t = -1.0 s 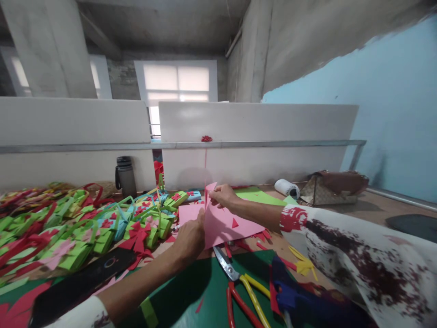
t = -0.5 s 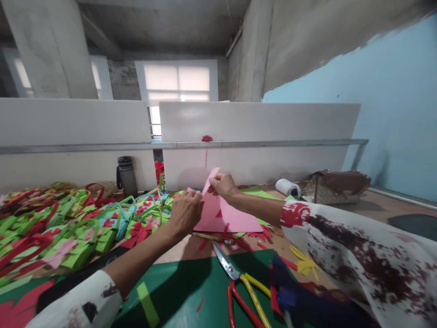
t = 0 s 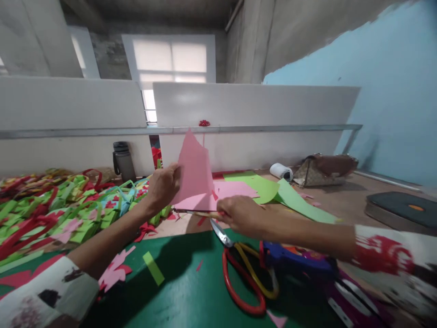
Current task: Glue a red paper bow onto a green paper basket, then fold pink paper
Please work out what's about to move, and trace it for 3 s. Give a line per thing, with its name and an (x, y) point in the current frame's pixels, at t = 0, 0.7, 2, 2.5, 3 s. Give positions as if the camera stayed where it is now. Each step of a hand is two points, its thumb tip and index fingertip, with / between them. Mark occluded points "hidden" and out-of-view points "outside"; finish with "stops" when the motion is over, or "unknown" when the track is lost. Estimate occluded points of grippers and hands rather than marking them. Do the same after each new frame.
pink paper sheet: (194, 173) hidden (170, 201) (164, 196) (161, 196)
blue hot glue gun: (300, 264) (300, 264) (256, 211) (253, 210) (254, 218)
right hand: (218, 217)/(221, 218) (243, 283)/(239, 282) (254, 237)/(248, 226) (223, 226)/(222, 215) (249, 258)/(254, 249)

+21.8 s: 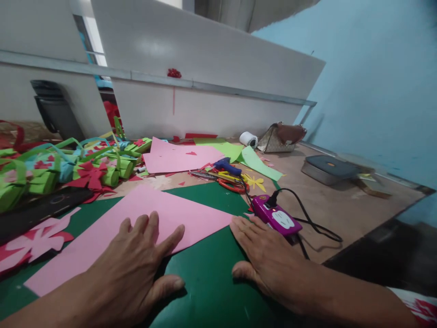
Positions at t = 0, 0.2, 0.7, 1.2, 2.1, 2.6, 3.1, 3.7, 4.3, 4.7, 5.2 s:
pink paper sheet: (140, 221) (143, 222) (150, 221) (153, 226) (141, 225) (139, 223) (134, 228) (136, 228) (145, 222) (154, 213) (150, 217)
left hand: (189, 277)/(184, 228) (189, 278)/(184, 228) (199, 293)/(183, 235) outside/(153, 262) (178, 313)/(179, 255) (185, 299)/(183, 263) (217, 276)/(207, 244) (213, 278)/(207, 246) (216, 281)/(212, 241) (220, 259)/(217, 235) (191, 273)/(185, 263)
right hand: (225, 272)/(227, 227) (216, 278)/(219, 230) (188, 298)/(186, 238) (192, 290)/(186, 238) (198, 274)/(191, 244) (235, 233)/(237, 229) (209, 233)/(219, 228) (232, 219)/(233, 214) (227, 211)/(228, 208) (230, 226)/(231, 224) (229, 225)/(231, 222)

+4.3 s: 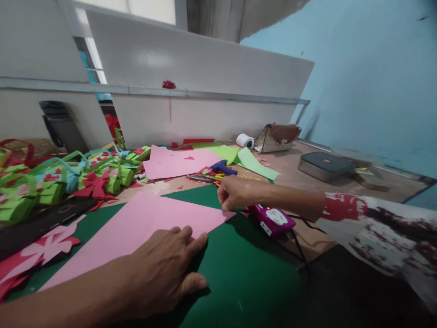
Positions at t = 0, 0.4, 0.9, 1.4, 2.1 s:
pink paper sheet: (145, 225) (153, 216) (150, 220) (152, 231) (148, 232)
left hand: (211, 276)/(208, 240) (216, 256)/(213, 235) (188, 270)/(183, 262) (116, 309)/(133, 285) (107, 314)/(114, 296)
right hand: (222, 211)/(224, 209) (226, 225)/(227, 224) (225, 224)/(227, 222) (225, 221)/(227, 220) unknown

